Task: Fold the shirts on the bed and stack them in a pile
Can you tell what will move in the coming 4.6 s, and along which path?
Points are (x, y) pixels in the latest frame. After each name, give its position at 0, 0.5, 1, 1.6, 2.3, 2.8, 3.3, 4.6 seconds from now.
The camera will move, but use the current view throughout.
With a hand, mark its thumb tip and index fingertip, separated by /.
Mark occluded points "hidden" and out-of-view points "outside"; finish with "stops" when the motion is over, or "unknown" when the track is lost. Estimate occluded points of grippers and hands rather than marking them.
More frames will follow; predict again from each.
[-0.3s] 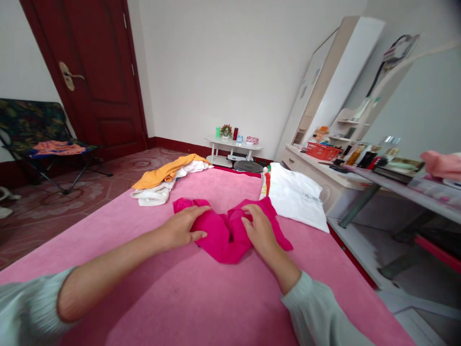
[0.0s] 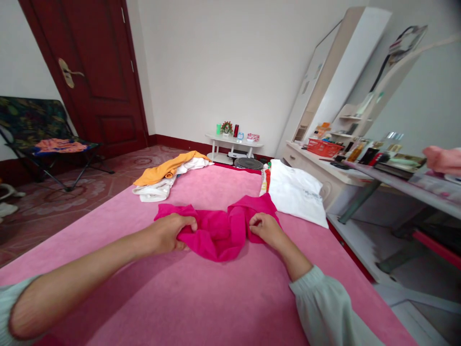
magenta shirt: (220, 229) (218, 201) (192, 247) (203, 232) (167, 144) (170, 172) stops
white shirt with blue characters: (296, 192) (296, 192) (296, 192) (296, 192) (296, 192) (290, 189) (254, 201) (226, 216)
left hand: (184, 240)/(193, 229) (135, 213)/(137, 209) (113, 178)/(99, 180) (155, 249)/(169, 206) (157, 170)/(148, 158) (171, 196)/(165, 185) (172, 187)/(172, 176) (194, 190)/(198, 191)
right hand: (252, 229)/(250, 226) (292, 196)/(289, 197) (334, 183)/(335, 182) (258, 241)/(258, 221) (244, 162)/(253, 149) (302, 199)/(303, 202) (223, 248)/(220, 251) (290, 209)/(293, 214)

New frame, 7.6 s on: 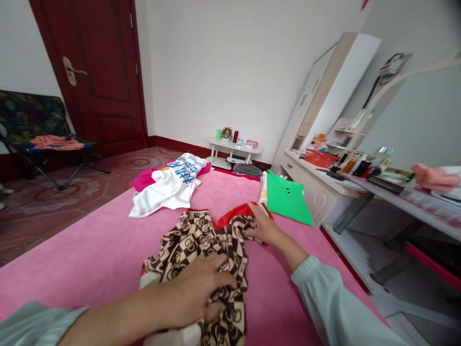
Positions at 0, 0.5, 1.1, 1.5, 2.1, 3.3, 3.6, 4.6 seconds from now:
brown checkered shirt with red parts: (202, 258) (209, 270) (173, 169) (155, 170) stops
green shirt: (287, 198) (287, 198) (287, 198) (267, 189) (205, 241) (192, 265) (169, 275) (186, 184)
left hand: (218, 310)/(237, 285) (155, 326)/(184, 295) (178, 197)/(176, 181) (179, 199)/(176, 183) (220, 252)/(228, 230) (146, 285)/(171, 235) (149, 255)/(154, 260) (180, 198)/(182, 187)
right hand: (248, 230)/(243, 208) (272, 232)/(274, 233) (275, 189)/(280, 187) (288, 201)/(290, 203) (235, 240)/(234, 229) (289, 262)/(283, 233) (262, 244)/(257, 243) (277, 200)/(281, 202)

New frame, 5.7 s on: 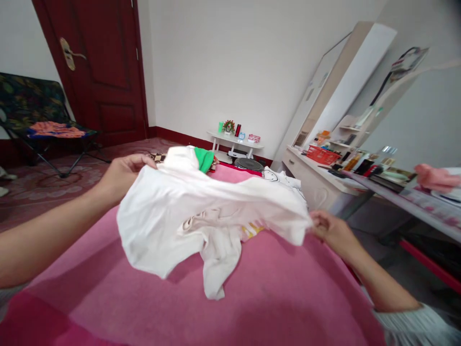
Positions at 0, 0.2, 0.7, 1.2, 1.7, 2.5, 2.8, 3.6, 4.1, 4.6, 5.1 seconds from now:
white shirt with yellow letters: (209, 216) (219, 222) (218, 248) (189, 154) (184, 166) (181, 169) stops
white shirt with black dots and swirls: (282, 179) (282, 179) (282, 179) (282, 179) (277, 185) (249, 246) (253, 248) (223, 226) (235, 235) (222, 268) (232, 275)
left hand: (157, 173)/(153, 170) (142, 175)/(144, 174) (183, 260)/(188, 249) (181, 178)/(184, 167) (185, 191)/(185, 178) (240, 252)/(248, 228) (235, 233)/(230, 233) (184, 227)/(189, 216) unknown
right hand: (314, 223)/(319, 221) (334, 222)/(337, 220) (273, 241)/(273, 236) (263, 174)/(269, 166) (289, 199)/(291, 201) (275, 228)/(274, 220) (284, 221)/(289, 220) (269, 220)/(273, 220) (361, 250)/(371, 255) (358, 290)/(365, 290) (308, 267)/(313, 268)

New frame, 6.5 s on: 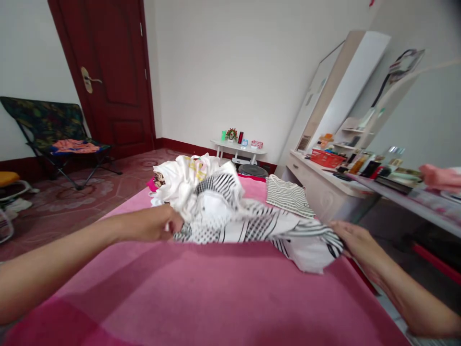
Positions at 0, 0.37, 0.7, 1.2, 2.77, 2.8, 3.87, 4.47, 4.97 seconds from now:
white shirt with black dots and swirls: (241, 219) (237, 245) (217, 223) (195, 166) (170, 168) stops
cream shirt with green stripes: (288, 196) (288, 196) (288, 196) (288, 196) (246, 232) (245, 219) (237, 255) (235, 264) (214, 180)
left hand: (179, 227)/(178, 229) (192, 256)/(208, 218) (187, 220)/(193, 213) (192, 191)/(192, 180) (204, 190)/(194, 192) (198, 184)/(188, 186) (205, 261)/(214, 240) (191, 270)/(207, 238) (192, 164)/(195, 160)
right hand: (330, 221)/(327, 227) (286, 262)/(281, 242) (265, 205)/(267, 204) (278, 188)/(284, 185) (309, 209)/(314, 215) (318, 205)/(322, 211) (288, 268)/(283, 248) (286, 278)/(278, 238) (259, 167)/(259, 162)

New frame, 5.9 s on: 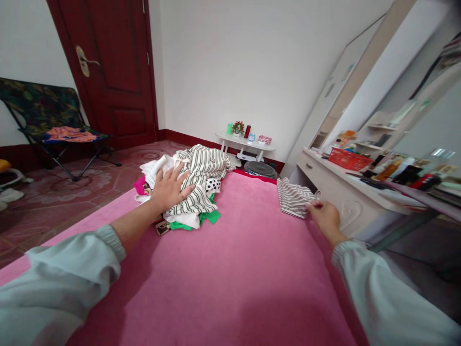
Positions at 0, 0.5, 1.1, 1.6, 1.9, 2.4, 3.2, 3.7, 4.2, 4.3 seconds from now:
cream shirt with green stripes: (198, 175) (188, 180) stops
white shirt with brown stripes: (295, 199) (242, 299) (254, 208) (240, 302) (237, 297) (179, 295) (216, 299) (78, 262) (125, 267) (126, 264)
left hand: (192, 186)/(190, 172) (240, 281)/(247, 240) (140, 174)/(126, 172) (164, 262)/(175, 248) (178, 345)/(196, 315) (64, 186)/(72, 177) (155, 287)/(162, 267) (59, 144)/(68, 120) (142, 232)/(140, 204) (139, 217)/(123, 191)
right hand: (307, 203)/(311, 207) (271, 307)/(266, 309) (448, 246)/(456, 251) (346, 316)/(336, 295) (319, 281)/(320, 287) outside (337, 279)/(337, 282) (219, 299)/(218, 254) (198, 309)/(188, 301) (199, 306)/(188, 300)

